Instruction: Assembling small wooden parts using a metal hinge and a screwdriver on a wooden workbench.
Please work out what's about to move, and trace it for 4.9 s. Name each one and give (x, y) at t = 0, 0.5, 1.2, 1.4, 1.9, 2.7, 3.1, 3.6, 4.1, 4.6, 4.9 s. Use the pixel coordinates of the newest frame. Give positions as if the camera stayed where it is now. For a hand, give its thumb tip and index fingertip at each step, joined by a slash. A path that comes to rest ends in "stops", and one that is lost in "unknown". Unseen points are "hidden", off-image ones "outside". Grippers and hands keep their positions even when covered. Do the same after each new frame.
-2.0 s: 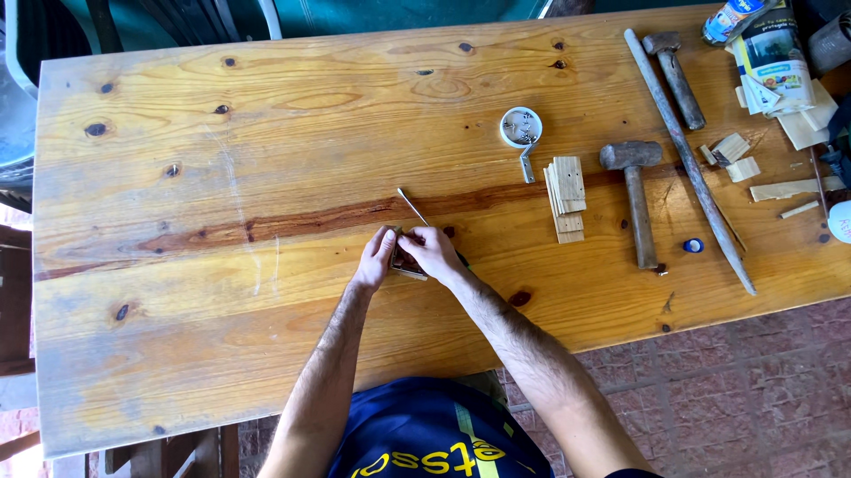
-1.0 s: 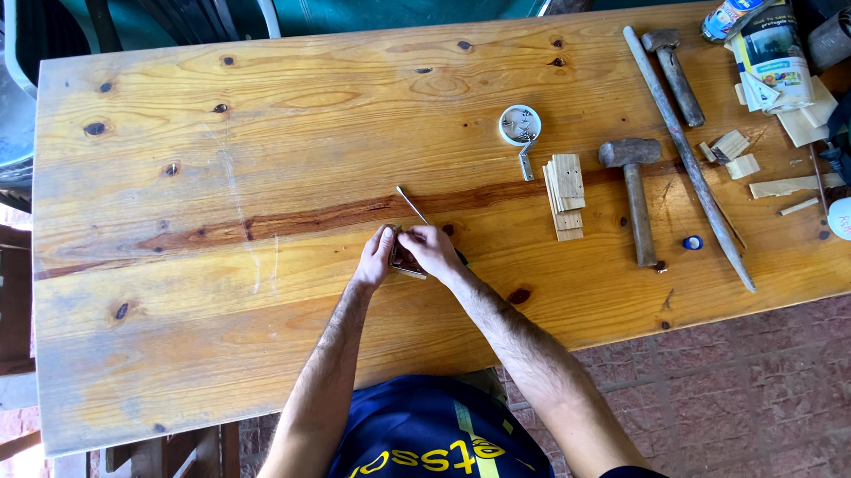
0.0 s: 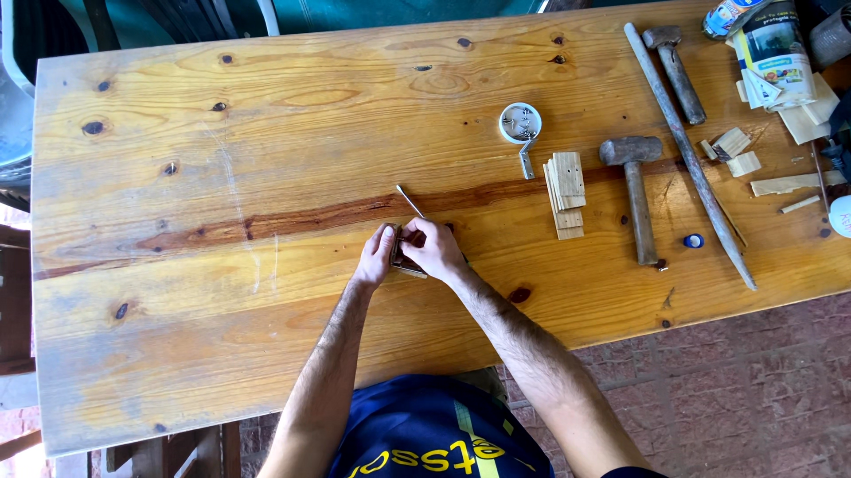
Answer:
screwdriver with black and green handle: (423, 218) (423, 218) (434, 224) (439, 228) (423, 260) (410, 265) (415, 265) (416, 264) stops
small wooden block with holes: (395, 234) (395, 235) (388, 239) (381, 237) (344, 225) (348, 229) stops
small wooden block with holes: (412, 271) (410, 270) (399, 271) (395, 268) (368, 253) (366, 263) (369, 265) stops
angled metal hinge: (396, 264) (394, 264) (384, 262) (379, 261) (349, 250) (351, 254) (355, 255) stops
left hand: (390, 226)/(402, 232) (389, 225)/(401, 233) (369, 222)/(406, 230) (373, 216)/(403, 231) (327, 217)/(362, 225) (328, 220)/(364, 235) stops
right hand: (397, 243)/(402, 236) (407, 240)/(407, 235) (432, 235)/(436, 219) (436, 237)/(453, 228) (433, 259)/(441, 265) (421, 265)/(425, 271) (424, 270)/(432, 264) (424, 273)/(432, 265) (425, 267)/(431, 260) (423, 267)/(433, 259) (419, 266)/(443, 263)

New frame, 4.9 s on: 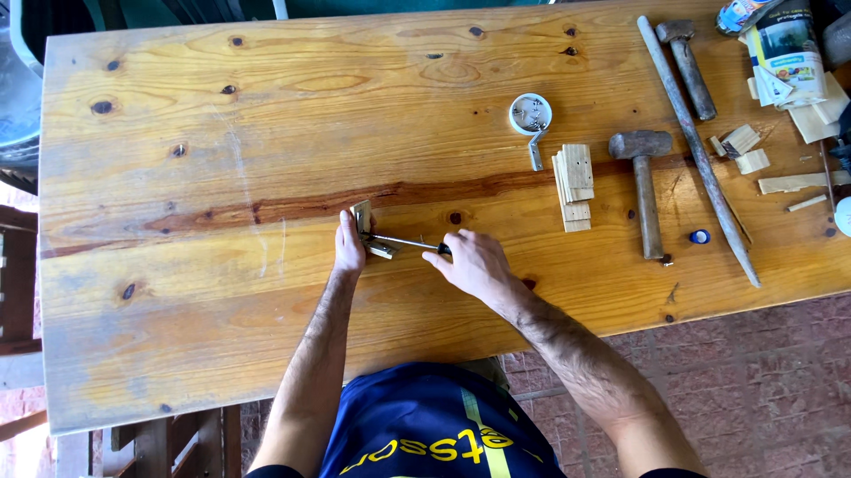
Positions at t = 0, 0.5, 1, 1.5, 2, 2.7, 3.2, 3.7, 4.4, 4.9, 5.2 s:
screwdriver with black and green handle: (428, 247) (423, 248) (422, 250) (421, 249) (418, 246) (421, 248) (421, 248) (418, 245) (439, 222) (443, 228) (443, 228)
left hand: (342, 209)/(376, 223) (338, 211)/(374, 222) (338, 211)/(374, 224) (338, 210)/(373, 224) (335, 208)/(372, 221) (338, 208)/(373, 222) (334, 210)/(371, 222) (333, 209)/(371, 221) (339, 203)/(373, 219) (340, 209)/(370, 210) (346, 210)/(368, 205)
right hand: (428, 255)/(451, 254) (430, 258)/(445, 257) (429, 257)/(443, 253) (426, 254)/(445, 257) (419, 251)/(446, 258) (432, 256)/(435, 246) (429, 257)/(438, 251) (426, 255)/(432, 251) (449, 236)/(451, 223) (398, 227)/(397, 225) (364, 231)/(369, 228)

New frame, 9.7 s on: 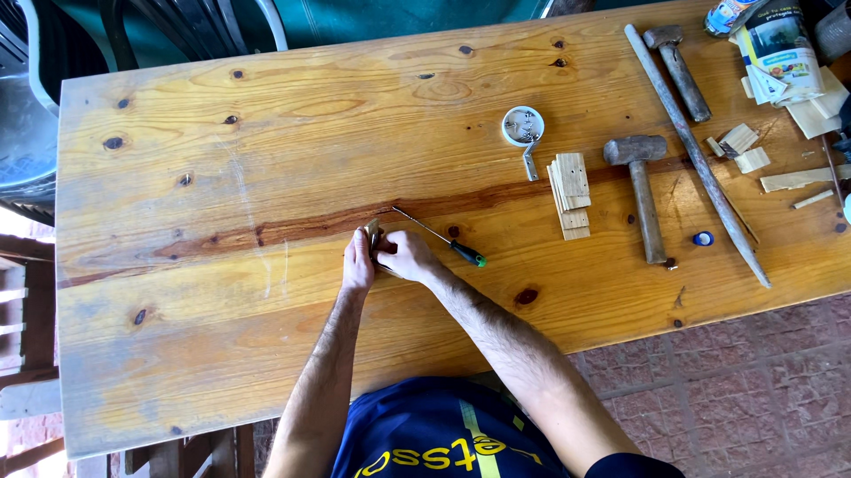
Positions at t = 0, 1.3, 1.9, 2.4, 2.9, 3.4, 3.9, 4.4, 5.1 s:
angled metal hinge: (374, 254) (374, 256) (379, 259) (382, 269) (379, 267) (379, 267) (379, 267) (378, 268) (396, 246)
left hand: (360, 229)/(381, 228) (360, 229)/(383, 231) (357, 230)/(380, 231) (356, 234)/(376, 232) (358, 217)/(369, 215) (381, 217)/(381, 205) (350, 240)/(366, 218) (378, 277)/(375, 255) (399, 264)/(397, 242)
right hand: (370, 254)/(375, 251) (372, 253)/(378, 253) (382, 256)/(384, 251) (391, 257)/(398, 254) (405, 251)/(406, 248) (436, 241)/(437, 237) (434, 252)/(434, 248) (398, 278)/(395, 249) (406, 265)/(416, 245)

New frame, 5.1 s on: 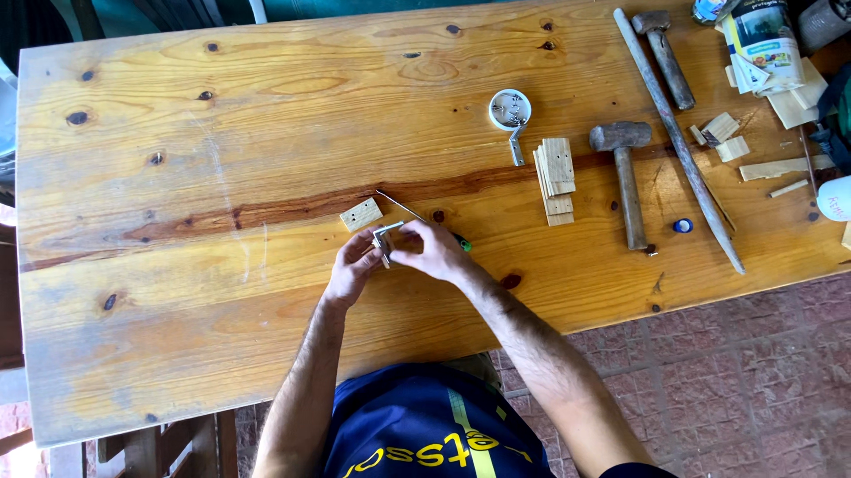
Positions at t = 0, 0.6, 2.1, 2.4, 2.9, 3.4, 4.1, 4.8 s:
screwdriver with black and green handle: (423, 220) (429, 216) (412, 242) (417, 239) (417, 235) stops
small wooden block with holes: (383, 252) (369, 247) (355, 239) stops
angled metal hinge: (380, 232) (370, 229) (355, 224) stops
left hand: (383, 250)/(382, 228) (369, 245)/(370, 226) (342, 228)/(370, 220) (352, 226)/(372, 220) (355, 229)/(370, 224) (358, 232)/(368, 226) (351, 232)/(372, 224) (344, 224)/(370, 224)
right hand: (391, 252)/(400, 232) (445, 231)/(450, 223) (429, 245)/(432, 249) (439, 248)/(438, 235) (434, 243)/(440, 232) (439, 239)/(446, 226) stops

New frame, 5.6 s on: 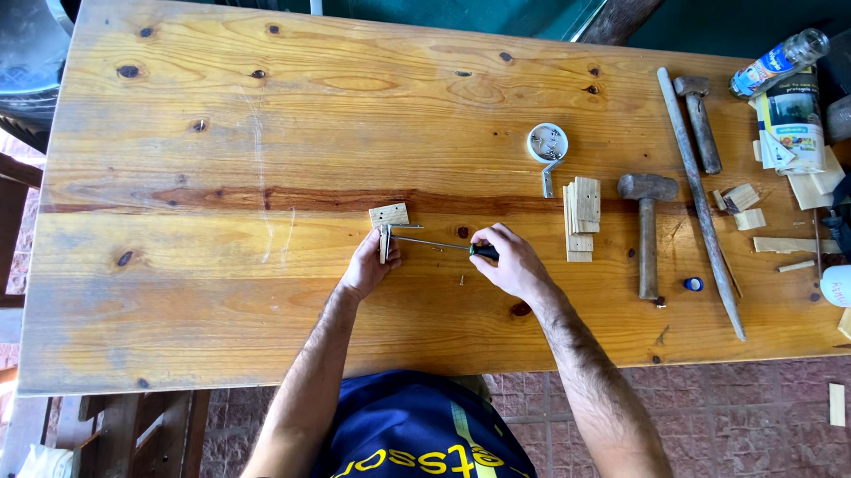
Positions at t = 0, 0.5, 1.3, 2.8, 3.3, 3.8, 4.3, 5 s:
left hand: (378, 231)/(386, 235) (376, 229)/(388, 237) (372, 230)/(388, 232) (393, 245)/(394, 233) (399, 247)/(399, 234) (401, 249)/(397, 230) (410, 254)/(402, 225) (409, 257)/(399, 227)
right hand: (473, 259)/(473, 240) (470, 259)/(468, 245) (464, 256)/(466, 235) (410, 244)/(407, 242) (380, 235)/(382, 241) (381, 238)/(383, 241) (400, 236)/(402, 230) (402, 230)/(402, 237)

